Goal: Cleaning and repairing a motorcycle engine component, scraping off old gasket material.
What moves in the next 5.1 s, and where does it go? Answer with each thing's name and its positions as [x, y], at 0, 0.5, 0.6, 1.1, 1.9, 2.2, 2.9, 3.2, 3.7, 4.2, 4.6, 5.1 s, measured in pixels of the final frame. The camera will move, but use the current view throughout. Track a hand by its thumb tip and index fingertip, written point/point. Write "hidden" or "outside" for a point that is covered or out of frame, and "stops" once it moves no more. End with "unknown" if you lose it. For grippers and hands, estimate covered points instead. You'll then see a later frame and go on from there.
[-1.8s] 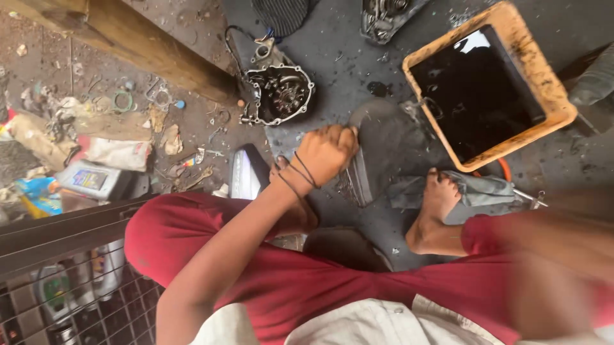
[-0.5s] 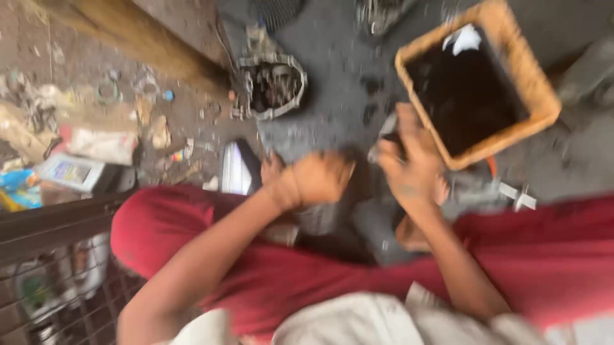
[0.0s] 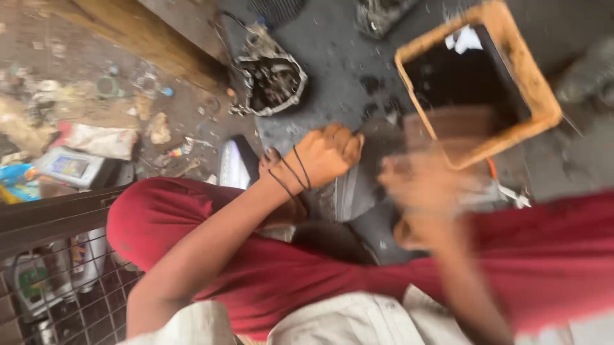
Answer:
grimy dark grey engine cover: [363, 174] [356, 151] [359, 151] [354, 114] [374, 111] [387, 106] [397, 132] [393, 128] [407, 123] [414, 126] [404, 121] [398, 119]
flat metal scraper blade: [399, 120] [399, 120] [399, 120] [399, 120] hidden hidden [434, 84] [414, 126] [414, 151] [419, 155] [417, 148] [414, 161]
small round black metal part: [441, 130] [482, 128] [454, 136] [390, 175] [373, 189] stops
left hand: [356, 144]/[348, 143] [334, 131]/[330, 129] [339, 126]/[331, 130] [329, 113]/[323, 119] [343, 110]/[347, 126] [365, 111]/[366, 129] [408, 164]/[364, 110] [380, 166]/[374, 102] [389, 164]/[392, 96] [383, 156]/[420, 91] [400, 161]/[394, 88] [399, 156]/[386, 88]
right hand: [388, 158]/[407, 123] [527, 127]/[505, 121] [477, 120]/[459, 131] [382, 159]/[399, 166] [396, 142]/[404, 133] [414, 126]/[420, 126] [427, 94]/[431, 92] [410, 150]/[410, 128] [410, 155]/[424, 144] [416, 157]/[428, 150] [420, 153]/[434, 149] [412, 169]/[428, 172]

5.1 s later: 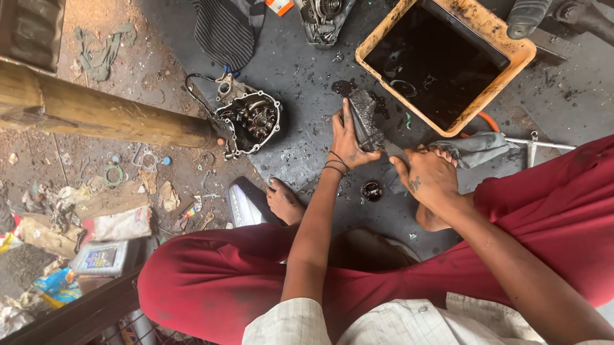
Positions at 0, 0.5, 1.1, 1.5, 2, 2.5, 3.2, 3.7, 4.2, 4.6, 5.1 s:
grimy dark grey engine cover: [365, 120] [359, 114] [369, 121] [372, 119] [357, 118] [353, 119] [348, 115] [359, 128] [357, 124] stops
flat metal scraper blade: [395, 152] [387, 143] [413, 150] [400, 147] [384, 144] [375, 145] [372, 141] [377, 146] [383, 151] [380, 152] [372, 151]
left hand: [380, 153]/[343, 98] [379, 145]/[333, 97] [386, 153]/[338, 105] [389, 153]/[343, 104] [385, 151]/[330, 107] [380, 153]/[329, 109] [376, 147]/[324, 110] [382, 155]/[329, 117] stops
right hand: [394, 160]/[410, 158] [386, 152]/[401, 145] [415, 159]/[426, 140] [398, 157]/[417, 157] [381, 151]/[397, 159] [373, 152]/[391, 162] [371, 150]/[388, 159] [401, 145]/[421, 162] [388, 156]/[386, 172] [385, 160]/[384, 177] [377, 151]/[373, 169]

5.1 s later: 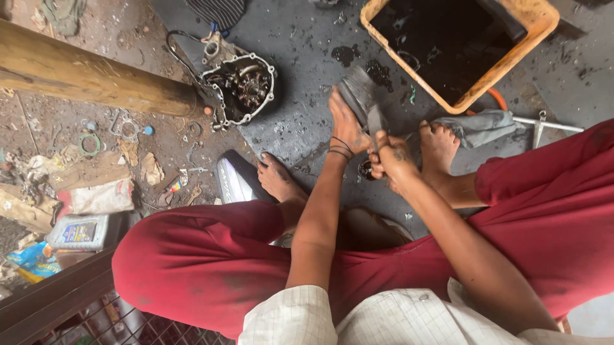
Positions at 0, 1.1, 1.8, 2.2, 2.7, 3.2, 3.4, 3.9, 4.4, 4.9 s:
grimy dark grey engine cover: [358, 94] [356, 96] [354, 94] [353, 91] [346, 89] [339, 86] [350, 99] [366, 101] [370, 104] [390, 112]
flat metal scraper blade: [375, 126] [377, 118] [371, 117] [366, 112] [362, 107] [354, 100] [388, 79] [387, 119] [389, 115] [405, 125]
left hand: [386, 133]/[335, 89] [384, 130]/[330, 92] [366, 112]/[330, 91] [364, 107]/[330, 89] [367, 112]/[320, 86] [344, 100]/[321, 81] [373, 134]/[322, 87] [386, 139]/[340, 87] [387, 140]/[344, 86] [388, 150]/[366, 85]
right hand: [380, 126]/[375, 145] [381, 120]/[373, 139] [374, 124]/[363, 144] [369, 118]/[355, 136] [367, 110]/[358, 132] [361, 106]/[352, 123] [380, 95]/[377, 99] [389, 121]/[386, 142] [392, 118]/[390, 140] [410, 134]/[404, 148]

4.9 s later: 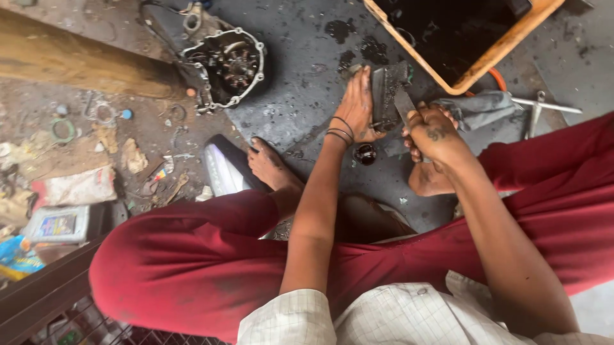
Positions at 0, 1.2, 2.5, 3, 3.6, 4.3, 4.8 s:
grimy dark grey engine cover: [388, 94] [379, 95] [376, 97] [373, 100] [368, 90] [359, 99] [339, 91]
flat metal scraper blade: [405, 107] [405, 102] [388, 105] [402, 75] [379, 97] [416, 63] [406, 33]
left hand: [386, 134]/[362, 65] [385, 133]/[354, 69] [382, 135]/[352, 73] [384, 130]/[363, 81] [363, 100]/[350, 77] [381, 130]/[332, 86] [340, 95]/[309, 74]
right hand: [411, 116]/[404, 132] [409, 107]/[403, 127] [392, 108]/[384, 126] [402, 81]/[388, 95] [377, 103]/[366, 113] [414, 65]/[403, 74] [423, 51]/[394, 84]

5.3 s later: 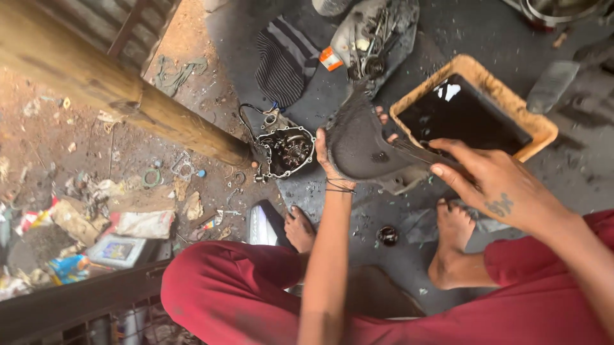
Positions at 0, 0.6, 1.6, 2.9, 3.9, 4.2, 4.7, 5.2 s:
grimy dark grey engine cover: [367, 144] [313, 135] [316, 93] [315, 91] [325, 83] [321, 79] [316, 85] [304, 70]
flat metal scraper blade: [424, 156] [372, 121] [357, 135] [344, 121] [328, 122] [337, 118] [329, 111] [324, 111]
left hand: [316, 130]/[358, 105] [277, 102]/[315, 73] [278, 81]/[329, 45] [278, 81]/[316, 54] [284, 80]/[328, 47] [279, 84]/[317, 40] [288, 103]/[296, 70] [276, 100]/[280, 63]
right hand: [441, 173]/[442, 151] [390, 127]/[380, 128] [372, 132]/[386, 115] [363, 125]/[351, 112] [338, 117]/[355, 86] [345, 114]/[362, 89] [338, 104]/[359, 84] [334, 104]/[355, 97]

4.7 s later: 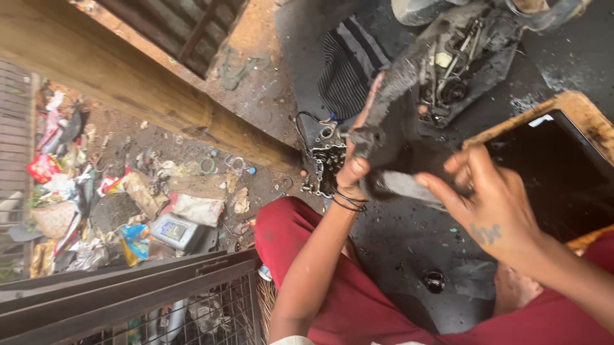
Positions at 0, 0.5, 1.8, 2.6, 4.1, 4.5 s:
grimy dark grey engine cover: [395, 139] [388, 128] [374, 133] [377, 120] [374, 107] [386, 99]
flat metal scraper blade: [411, 187] [405, 187] [408, 185] [386, 162] hidden hidden
left hand: [359, 161]/[372, 110] [351, 169]/[357, 105] [345, 164]/[358, 145] [311, 124]/[358, 88] [347, 126]/[352, 59] [345, 115]/[372, 69]
right hand: [424, 181]/[458, 164] [420, 183]/[449, 180] [424, 180]/[449, 163] [402, 201]/[392, 142] [384, 144]/[386, 92] [393, 131]/[402, 76]

